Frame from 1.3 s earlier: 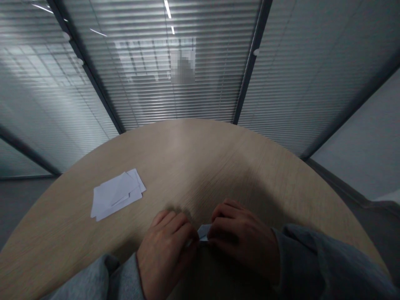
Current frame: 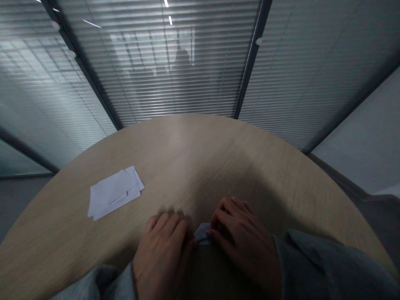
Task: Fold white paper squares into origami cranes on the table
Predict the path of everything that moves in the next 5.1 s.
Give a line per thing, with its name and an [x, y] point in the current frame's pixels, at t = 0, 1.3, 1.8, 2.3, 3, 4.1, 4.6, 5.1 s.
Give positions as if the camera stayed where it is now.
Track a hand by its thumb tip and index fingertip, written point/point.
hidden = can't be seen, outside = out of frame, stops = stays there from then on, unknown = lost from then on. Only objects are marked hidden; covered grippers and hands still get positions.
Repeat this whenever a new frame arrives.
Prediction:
right hand: [211, 229]/[213, 230] [211, 228]/[213, 231] [210, 228]/[213, 231] [213, 227]/[213, 230] [219, 226]/[215, 227] [217, 236]/[213, 243] [221, 232]/[221, 242] [220, 227]/[217, 237]

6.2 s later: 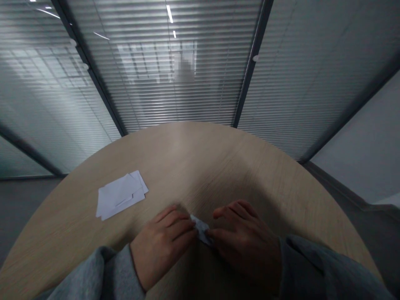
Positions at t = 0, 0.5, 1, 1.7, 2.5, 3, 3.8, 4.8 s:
left hand: [195, 238]/[201, 234] [198, 240]/[197, 243] [199, 238]/[197, 244] [193, 239]/[195, 247] [198, 246]/[196, 249] [197, 247]/[193, 252] [198, 247]/[195, 254] [203, 250]/[203, 248]
right hand: [211, 234]/[209, 235] [209, 238]/[208, 240] [206, 239]/[206, 242] [207, 240]/[202, 243] [208, 236]/[207, 237] [208, 233]/[207, 236] [211, 235]/[211, 238] [213, 233]/[213, 236]

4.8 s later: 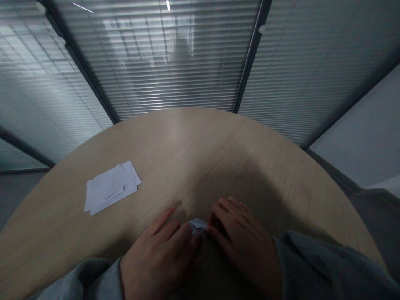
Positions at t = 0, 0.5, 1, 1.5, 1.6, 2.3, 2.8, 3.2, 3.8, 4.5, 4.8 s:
left hand: [199, 244]/[199, 241] [199, 244]/[199, 239] [197, 243]/[198, 240] [197, 244]/[196, 243] [198, 245]/[198, 241] [202, 250]/[203, 240] [203, 250]/[205, 238] [193, 240]/[203, 233] [194, 234]/[199, 228] [188, 232]/[198, 230] [192, 235]/[200, 231]
right hand: [210, 225]/[210, 227] [212, 227]/[212, 229] [217, 223]/[216, 226] [217, 226]/[216, 229] [215, 226]/[214, 227] [215, 236]/[206, 229] [215, 237]/[211, 232] [215, 240]/[213, 237] [206, 228]/[210, 229] [209, 220]/[212, 222] [209, 221]/[212, 218]

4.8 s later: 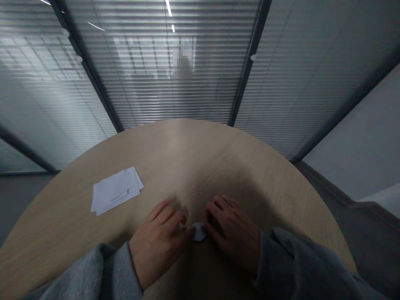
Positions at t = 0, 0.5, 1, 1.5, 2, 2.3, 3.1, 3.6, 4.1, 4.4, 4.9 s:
folded white origami paper: [198, 232] [198, 230] [197, 229] [195, 230] [195, 227] [195, 226] [195, 224] stops
left hand: [189, 234]/[196, 231] [188, 230]/[196, 230] [187, 236]/[198, 234] [191, 231]/[189, 239] [192, 228]/[191, 232] [192, 229]/[193, 229] [190, 227]/[191, 234] [187, 226]/[190, 232] stops
right hand: [205, 223]/[208, 221] [210, 218]/[208, 218] [205, 222]/[208, 220] [199, 234]/[201, 233] [202, 234]/[200, 230] [200, 229]/[199, 228] [204, 226]/[200, 229] [202, 227]/[202, 227] [202, 224]/[203, 223] stops

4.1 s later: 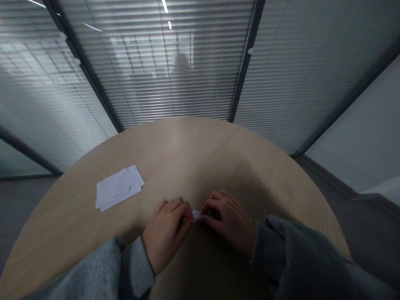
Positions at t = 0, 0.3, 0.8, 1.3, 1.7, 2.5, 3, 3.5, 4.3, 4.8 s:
left hand: [190, 219]/[190, 225] [190, 218]/[189, 225] [189, 217]/[189, 224] [185, 228]/[192, 223] [183, 237]/[194, 224] [183, 243]/[199, 225] [184, 242]/[198, 225] [186, 240]/[199, 224] [187, 238]/[196, 224] [179, 240]/[191, 229]
right hand: [201, 217]/[202, 216] [201, 216]/[203, 215] [200, 215]/[204, 215] [199, 215]/[205, 215] [204, 216]/[206, 215] [209, 216]/[210, 216] [213, 215]/[211, 215] [217, 212]/[213, 211] [216, 225]/[211, 226] [220, 223]/[216, 227]

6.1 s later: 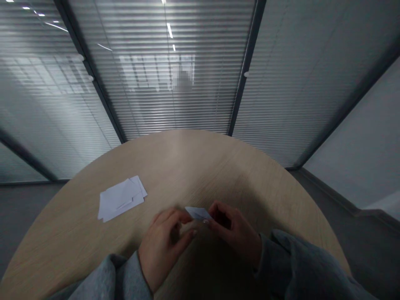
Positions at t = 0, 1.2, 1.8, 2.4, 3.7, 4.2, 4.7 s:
folded white origami paper: [199, 214] [199, 229] [202, 226] [200, 231] [204, 233] [202, 232] [201, 231]
left hand: [189, 227]/[191, 225] [197, 232]/[200, 237] [197, 237]/[201, 241] [190, 229]/[196, 225] [196, 238]/[200, 238] [195, 237]/[195, 242] [195, 233]/[195, 238]
right hand: [203, 221]/[210, 225] [203, 227]/[203, 226] [204, 221]/[206, 223] [204, 224]/[208, 225] [208, 224]/[204, 227] [205, 232]/[207, 235] [205, 233]/[206, 232]

